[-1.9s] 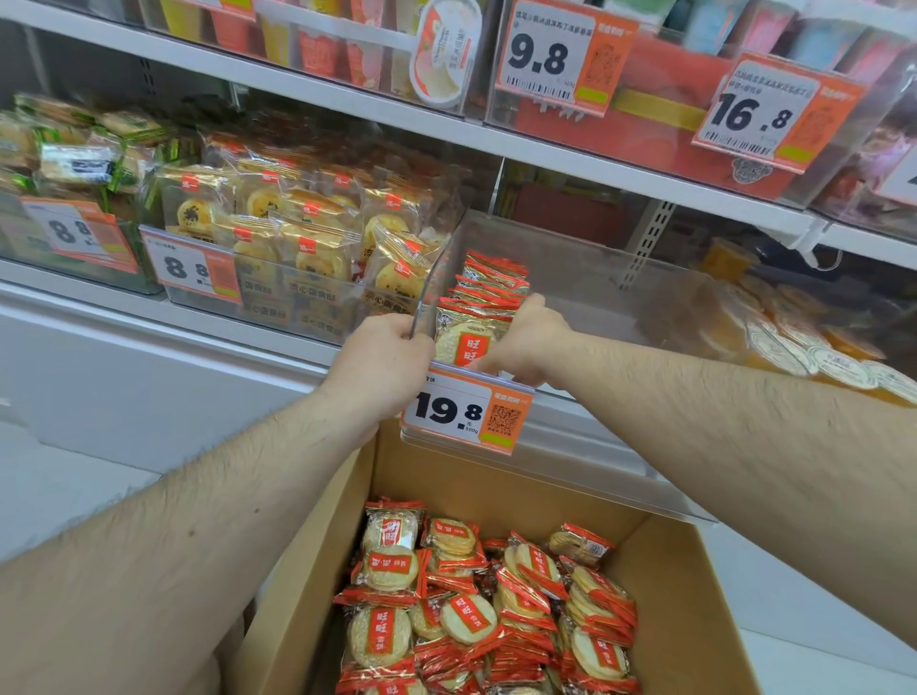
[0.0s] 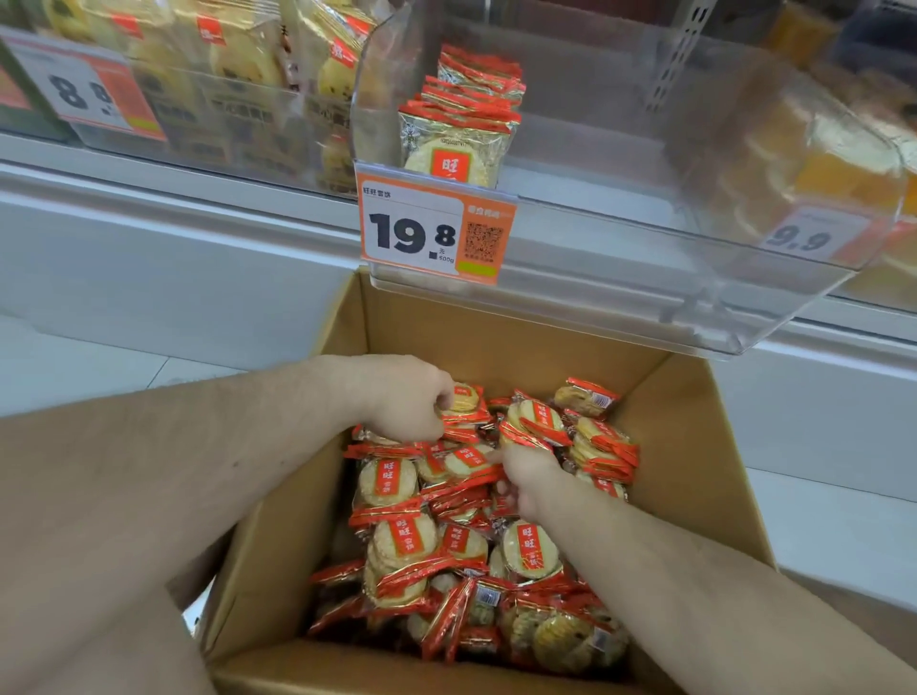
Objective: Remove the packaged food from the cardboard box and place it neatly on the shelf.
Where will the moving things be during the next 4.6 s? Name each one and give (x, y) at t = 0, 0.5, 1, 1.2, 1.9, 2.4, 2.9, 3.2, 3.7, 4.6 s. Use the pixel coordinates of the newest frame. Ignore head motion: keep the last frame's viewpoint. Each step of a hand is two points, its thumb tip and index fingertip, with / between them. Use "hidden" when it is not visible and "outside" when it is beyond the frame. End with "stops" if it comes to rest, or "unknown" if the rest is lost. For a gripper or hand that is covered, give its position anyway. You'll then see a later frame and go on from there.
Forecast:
red-edged rice cracker packet: hidden (414, 380) (395, 396) (406, 397) (377, 367) hidden hidden hidden hidden hidden
red-edged rice cracker packet: hidden hidden (407, 481) (466, 476) (528, 387) (463, 332) (461, 303) (514, 130) (441, 154) (440, 158)

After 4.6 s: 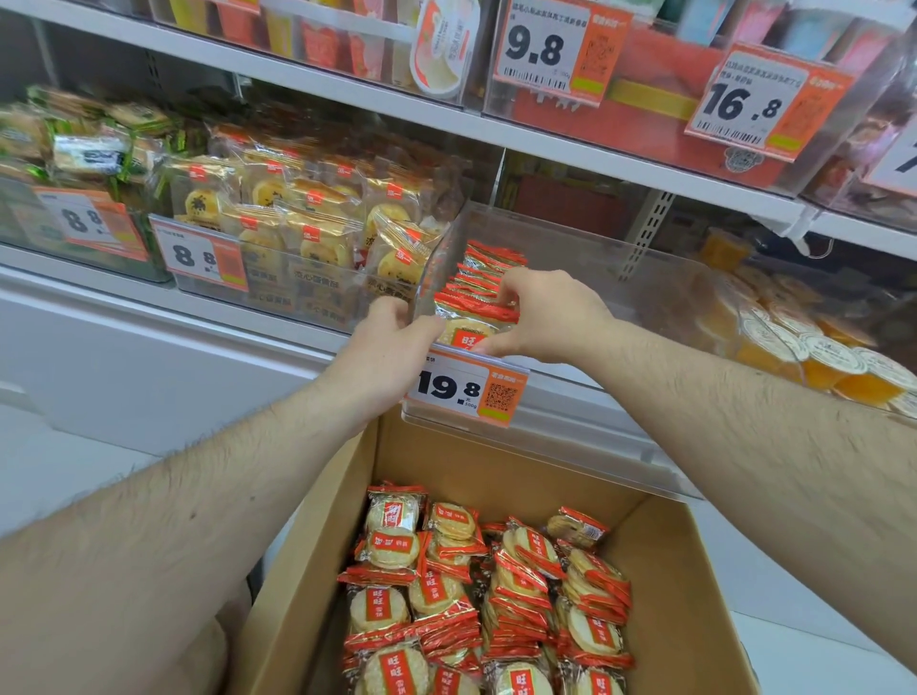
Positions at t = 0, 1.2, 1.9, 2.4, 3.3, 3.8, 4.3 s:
red-edged rice cracker packet: hidden (449, 660) (369, 495) (375, 493) hidden hidden hidden
red-edged rice cracker packet: (390, 549) (390, 549) (390, 549) (376, 562) (499, 507) (496, 493) (567, 414)
left hand: (438, 312)/(419, 306) (434, 526)/(435, 507) (367, 506)/(392, 451) (366, 495)/(398, 449) (483, 532)/(488, 458) (490, 500)/(513, 426) (528, 402)/(525, 309)
right hand: (465, 348)/(498, 302) (444, 665)/(464, 638) (409, 532)/(404, 546) (373, 576)/(390, 575) (469, 548)/(467, 568) (518, 503)/(569, 459) (573, 418)/(588, 366)

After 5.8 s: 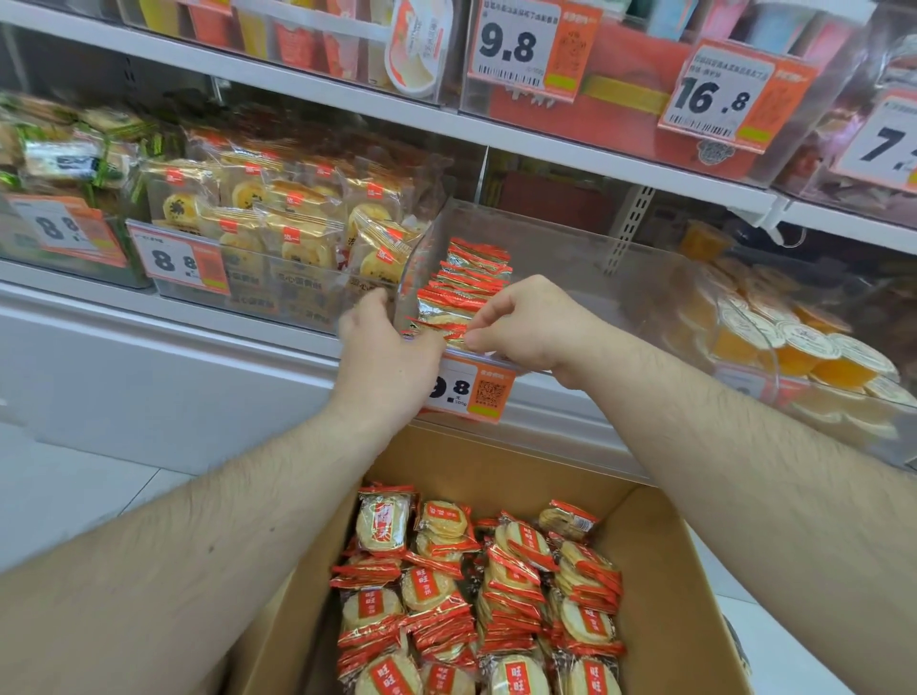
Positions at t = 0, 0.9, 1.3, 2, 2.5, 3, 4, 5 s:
red-edged rice cracker packet: hidden hidden (486, 513) (445, 526) hidden hidden hidden hidden
red-edged rice cracker packet: hidden hidden hidden (513, 536) (551, 503) (596, 379) (522, 295) (521, 303)
left hand: (441, 330)/(422, 301) (492, 541)/(501, 525) (487, 507)/(496, 483) (434, 523)/(466, 498) (565, 532)/(548, 464) (588, 388)/(563, 254) (411, 271)/(420, 248) (497, 307)/(498, 258)
right hand: (464, 340)/(466, 339) (572, 561)/(568, 552) (463, 553)/(481, 554) (496, 531)/(537, 530) (519, 564)/(565, 529) (608, 394)/(586, 381) (527, 289)/(543, 297) (576, 286)/(565, 288)

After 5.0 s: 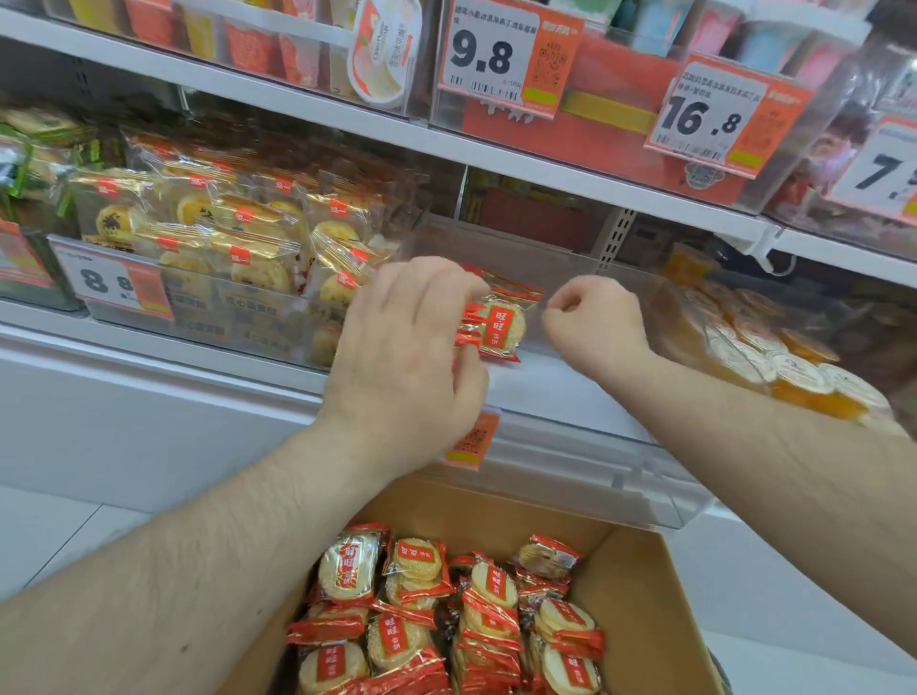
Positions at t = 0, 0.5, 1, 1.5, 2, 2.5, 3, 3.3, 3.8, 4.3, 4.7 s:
red-edged rice cracker packet: hidden hidden hidden (431, 609) (411, 606) (451, 607) hidden hidden hidden hidden hidden
red-edged rice cracker packet: hidden hidden hidden hidden (547, 650) (507, 604) (508, 574) (552, 529) (562, 302) (504, 335) (506, 330)
left hand: (468, 345)/(470, 289) (504, 578)/(528, 566) (466, 591)/(464, 564) (412, 583)/(445, 571) (391, 594)/(434, 574) (489, 534)/(486, 564) (507, 575)/(515, 501) (573, 542)/(536, 408) (412, 298)/(404, 243) (374, 307)/(377, 269) (380, 303)/(378, 269)
right hand: (558, 314)/(546, 316) (543, 597)/(550, 602) (544, 619)/(540, 606) (505, 613)/(511, 621) (531, 663)/(563, 663) (462, 626)/(504, 636) (497, 572)/(536, 553) (546, 556)/(531, 504) (551, 314)/(574, 309) (490, 339)/(510, 334) (496, 334)/(519, 332)

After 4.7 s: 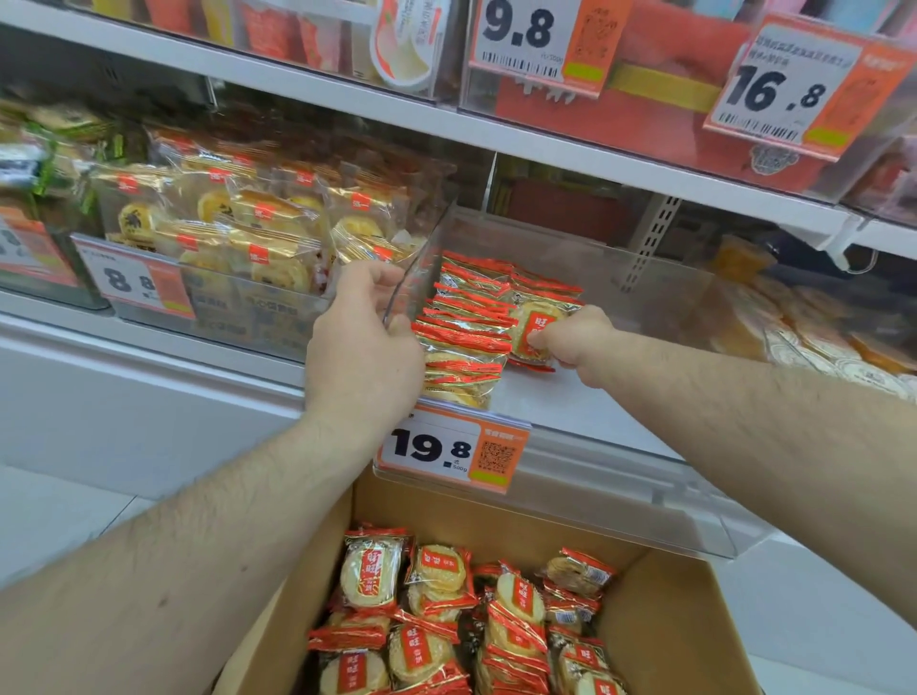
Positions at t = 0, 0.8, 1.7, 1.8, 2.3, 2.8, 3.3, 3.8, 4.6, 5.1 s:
red-edged rice cracker packet: hidden hidden (581, 681) (581, 680) (494, 630) (467, 644) (494, 666) hidden hidden hidden
red-edged rice cracker packet: hidden outside outside outside outside outside (565, 633) (562, 622) (676, 327) (534, 349)
left hand: (403, 305)/(402, 269) (491, 371)/(499, 311) (491, 630)/(518, 617) (481, 629)/(511, 605) (521, 569)/(518, 538) (448, 614)/(502, 595) (518, 585)/(513, 600) (534, 630)/(560, 563) (460, 357)/(476, 308) (391, 312)/(419, 316)
right hand: (527, 335)/(551, 333) (602, 340)/(611, 338) outside/(606, 683) outside/(607, 690) (475, 657)/(480, 613) outside (545, 653)/(567, 648) (564, 606)/(590, 543) (673, 335)/(700, 339) (524, 347)/(553, 340)

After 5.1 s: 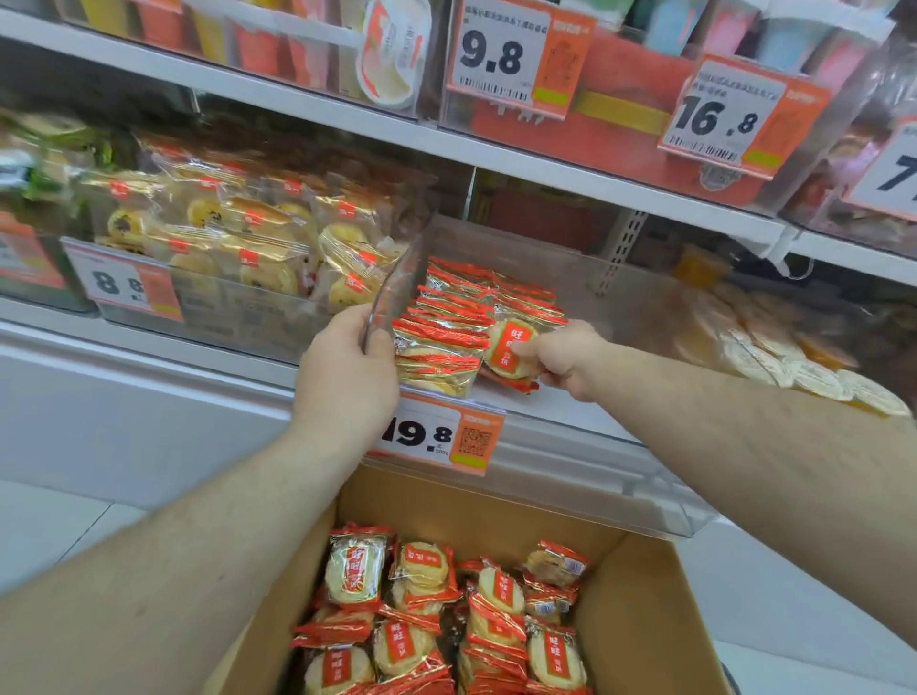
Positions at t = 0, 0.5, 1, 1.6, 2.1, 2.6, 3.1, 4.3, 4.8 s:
red-edged rice cracker packet: hidden hidden hidden outside (548, 650) (441, 587) (423, 586) hidden hidden
red-edged rice cracker packet: hidden hidden hidden (505, 605) (505, 605) (502, 613) (488, 614) (528, 622) (567, 556)
left hand: (376, 312)/(403, 316) (378, 316)/(405, 317) (411, 325)/(385, 277) (516, 551)/(539, 543) unknown
right hand: (502, 347)/(529, 341) (506, 356)/(523, 350) (511, 371)/(525, 365) (573, 481)/(574, 495) (513, 619)/(528, 638) (503, 631)/(502, 632) (501, 607)/(498, 609) (507, 633)/(509, 605) (536, 574)/(547, 531)

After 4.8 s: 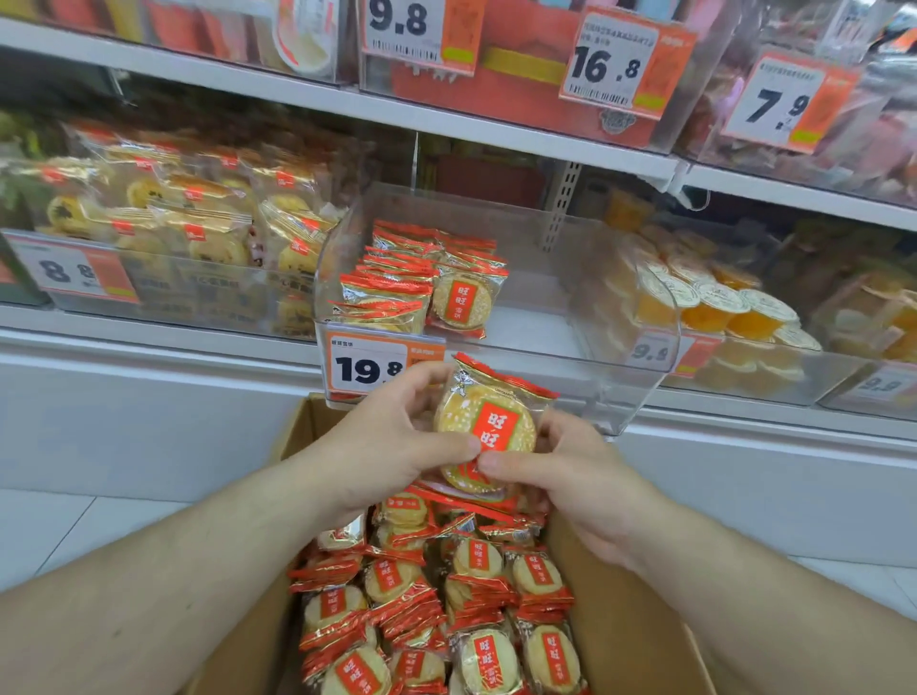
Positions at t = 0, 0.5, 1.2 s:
red-edged rice cracker packet: (487, 434) (532, 253) (451, 310)
left hand: (478, 447)/(477, 379) (358, 292)/(332, 252) (319, 279)/(336, 274)
right hand: (477, 467)/(486, 435) (524, 273)/(539, 269) (448, 316)/(465, 313)

